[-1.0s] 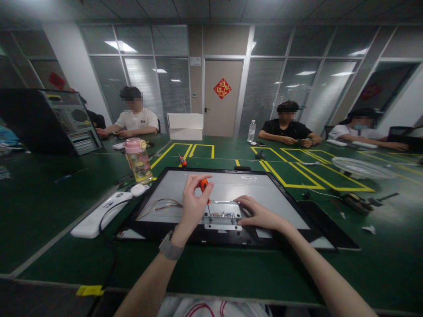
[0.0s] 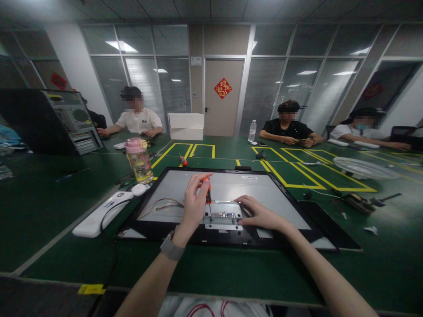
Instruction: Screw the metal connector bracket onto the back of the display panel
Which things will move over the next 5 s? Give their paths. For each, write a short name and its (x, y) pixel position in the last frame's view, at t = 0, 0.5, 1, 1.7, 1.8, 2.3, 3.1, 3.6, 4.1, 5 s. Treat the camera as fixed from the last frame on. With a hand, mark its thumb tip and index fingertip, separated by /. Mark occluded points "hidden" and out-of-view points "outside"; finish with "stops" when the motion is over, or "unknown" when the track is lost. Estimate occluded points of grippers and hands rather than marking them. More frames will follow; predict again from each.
orange and black screwdriver: (208, 195) (207, 194) (208, 194) (209, 190) (211, 187) (219, 197) (227, 199) (228, 199) (225, 198) (232, 196)
left hand: (207, 181)/(211, 176) (209, 181)/(211, 176) (211, 182)/(211, 177) (215, 187)/(217, 175) (214, 186)/(215, 173) (222, 197)/(219, 182) (228, 198)/(225, 184) (229, 200)/(229, 186) (227, 197)/(226, 181) (233, 185)/(244, 182)

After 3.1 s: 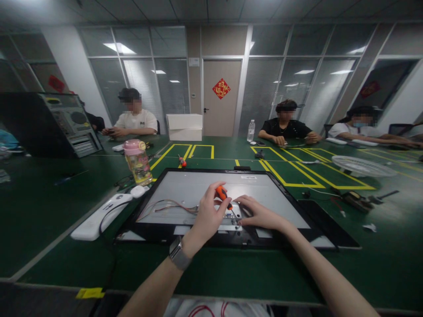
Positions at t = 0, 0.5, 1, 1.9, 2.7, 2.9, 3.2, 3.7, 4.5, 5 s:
left hand: (226, 198)/(223, 184) (228, 200)/(227, 186) (225, 197)/(225, 181) (232, 185)/(243, 182) (221, 186)/(227, 179) (225, 187)/(227, 183) (223, 188)/(228, 182) (227, 189)/(230, 183) (223, 184)/(226, 179) (224, 187)/(229, 180)

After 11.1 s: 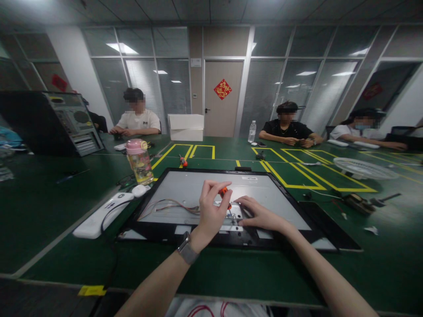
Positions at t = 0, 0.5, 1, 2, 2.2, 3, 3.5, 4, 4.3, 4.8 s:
left hand: (228, 191)/(231, 184) (225, 191)/(229, 181) (224, 191)/(231, 182) (222, 191)/(230, 180) (223, 191)/(230, 180) (224, 189)/(226, 176) (226, 189)/(229, 176) stops

